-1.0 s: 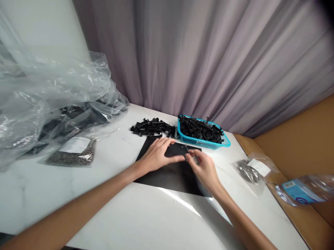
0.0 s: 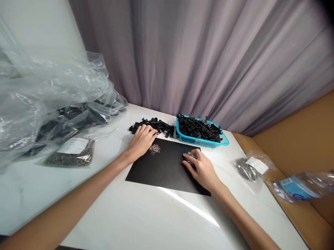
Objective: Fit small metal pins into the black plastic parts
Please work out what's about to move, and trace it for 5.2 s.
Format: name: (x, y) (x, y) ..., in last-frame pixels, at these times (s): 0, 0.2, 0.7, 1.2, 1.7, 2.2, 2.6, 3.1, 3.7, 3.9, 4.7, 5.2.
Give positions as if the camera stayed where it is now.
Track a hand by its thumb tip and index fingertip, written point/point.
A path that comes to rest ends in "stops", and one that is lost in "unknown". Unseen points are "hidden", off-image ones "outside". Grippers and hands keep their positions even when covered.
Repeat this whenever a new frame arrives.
black plastic part: hidden (160, 136) (170, 139) (175, 154) (177, 158) (177, 157) (179, 159) (179, 159) (180, 158) (181, 159) (184, 157) (185, 157)
small metal pin: hidden hidden hidden (186, 159) (182, 162) (180, 165) (184, 164) (181, 166) (182, 168) (183, 168) (186, 165) (186, 168)
left hand: (157, 135)/(157, 133) (164, 136)/(164, 136) (176, 146)/(172, 138) (180, 166)/(181, 145) (179, 169)/(182, 151) (177, 168)/(180, 150) (180, 169)/(182, 153) (176, 169)/(184, 152) (178, 169)/(186, 153) (177, 169)/(186, 153) (184, 168)/(190, 147) (184, 166)/(193, 147)
right hand: (186, 161)/(184, 155) (188, 161)/(184, 157) (195, 156)/(191, 156) (190, 159)/(187, 160) (185, 163)/(183, 164) (184, 165)/(182, 169) (185, 166)/(183, 166) (182, 166)/(182, 168) (184, 169)/(182, 172) (184, 169)/(181, 172) (188, 166)/(188, 169) (191, 168)/(188, 170)

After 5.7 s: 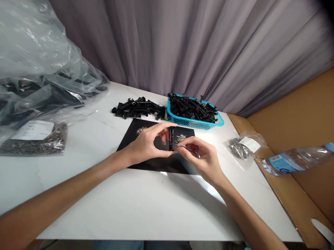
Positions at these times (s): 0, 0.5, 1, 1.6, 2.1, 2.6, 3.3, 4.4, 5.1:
black plastic part: (171, 139) (171, 142) (170, 146) (173, 149) (174, 149) (174, 150) (171, 150) (171, 153) (171, 153)
small metal pin: (180, 146) (180, 142) (178, 142) (177, 139) (175, 139) hidden hidden hidden hidden
left hand: (174, 151)/(177, 128) (175, 155)/(176, 133) (175, 160)/(174, 140) (179, 163)/(177, 142) (179, 163)/(176, 143) (179, 163)/(177, 144) (175, 162)/(174, 145) (175, 165)/(176, 147) (174, 165)/(176, 146)
right hand: (180, 148)/(179, 149) (182, 145)/(180, 145) (180, 143)/(178, 145) (180, 139)/(179, 141) (177, 140)/(176, 142) (178, 142)/(174, 142) (179, 145)/(170, 138) (180, 140)/(175, 144) (182, 139)/(177, 145)

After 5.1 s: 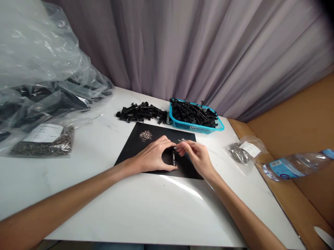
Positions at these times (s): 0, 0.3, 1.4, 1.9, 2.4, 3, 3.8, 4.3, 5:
black plastic part: (174, 157) (164, 131) (156, 131) (165, 142) (167, 144) (167, 144) (166, 146) (168, 146) (169, 150)
small metal pin: hidden hidden hidden (171, 148) (169, 151) (166, 154) (166, 156) (167, 156) hidden
left hand: (177, 169)/(178, 150) (172, 143)/(167, 128) (160, 143)/(161, 123) (167, 155)/(175, 133) (167, 155)/(176, 136) (166, 153)/(176, 135) (165, 153)/(175, 136) (168, 155)/(177, 136) (167, 157)/(177, 140)
right hand: (184, 143)/(179, 149) (198, 135)/(190, 144) (170, 147)/(171, 148) (174, 149)/(170, 151) (170, 151)/(172, 153) (168, 154)/(168, 156) (168, 155)/(167, 157) (170, 156)/(167, 159) (168, 160)/(172, 158)

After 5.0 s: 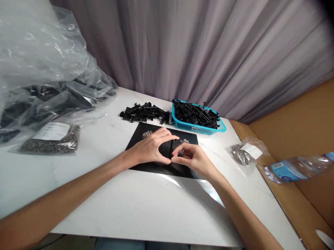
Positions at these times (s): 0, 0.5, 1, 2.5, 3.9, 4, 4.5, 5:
black plastic part: (171, 149) (170, 146) (168, 145) (201, 105) hidden hidden hidden hidden
black plastic part: hidden hidden hidden hidden (142, 112) (145, 121) (165, 136) (167, 141)
left hand: (170, 156)/(180, 140) (174, 158)/(177, 138) (171, 155)/(174, 137) (145, 117)/(144, 114) (146, 105)/(140, 113) (149, 106)/(143, 115) (172, 138)/(172, 130) (170, 130)/(174, 135)
right hand: (171, 159)/(175, 157) (187, 141)/(180, 148) (180, 147)/(175, 152) (203, 107)/(201, 109) (183, 149)/(180, 149) (185, 147)/(182, 147) (188, 151)/(185, 152) (184, 150)/(179, 151)

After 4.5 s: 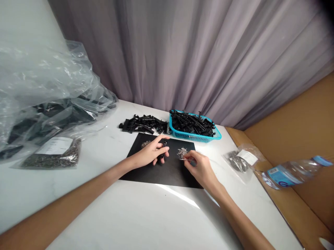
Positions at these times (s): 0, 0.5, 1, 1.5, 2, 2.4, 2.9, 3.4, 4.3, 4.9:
black plastic part: (164, 146) (167, 151) (168, 152) (168, 153) (172, 158) (175, 161) stops
small metal pin: (182, 159) (180, 159) (180, 156) (180, 157) (182, 153) (180, 152) (179, 152) (179, 154) hidden hidden
left hand: (171, 148)/(170, 140) (169, 140)/(173, 145) (172, 159)/(169, 153) (173, 163)/(174, 146) (173, 169)/(176, 150) (176, 173)/(179, 153) (177, 173)/(180, 153) (178, 176)/(181, 154) (176, 174)/(178, 156) (179, 175)/(179, 153)
right hand: (187, 160)/(184, 161) (183, 159)/(179, 160) (182, 158)/(180, 154) (183, 158)/(179, 160) (186, 153)/(184, 155) (183, 155)/(180, 156) (183, 155)/(180, 156) (184, 155)/(182, 157) (181, 162)/(177, 158) (198, 147)/(192, 152)

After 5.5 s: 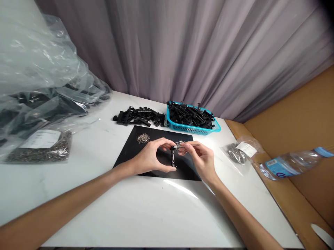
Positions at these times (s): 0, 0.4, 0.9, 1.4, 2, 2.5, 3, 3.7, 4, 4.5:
black plastic part: (173, 156) (172, 154) (135, 111) (134, 112) (141, 117) (162, 142) (164, 146) (165, 145) (166, 145) (166, 142)
small metal pin: hidden hidden hidden hidden (151, 150) (166, 153) (170, 151) (166, 154) (167, 155) (167, 150)
left hand: (174, 170)/(176, 148) (173, 168)/(175, 146) (142, 109)/(136, 107) (141, 112)/(134, 107) (148, 120)/(141, 112) (163, 154)/(166, 135) (166, 156)/(170, 137) (165, 155)/(170, 137) (166, 156)/(171, 137) (165, 152)/(170, 134)
right hand: (187, 144)/(183, 147) (188, 144)/(183, 148) (163, 154)/(156, 148) (140, 152)/(137, 146) (151, 144)/(149, 146) (169, 153)/(167, 150) (171, 151)/(171, 152) (168, 155)/(167, 156) (169, 155)/(167, 156) (169, 152)/(168, 152)

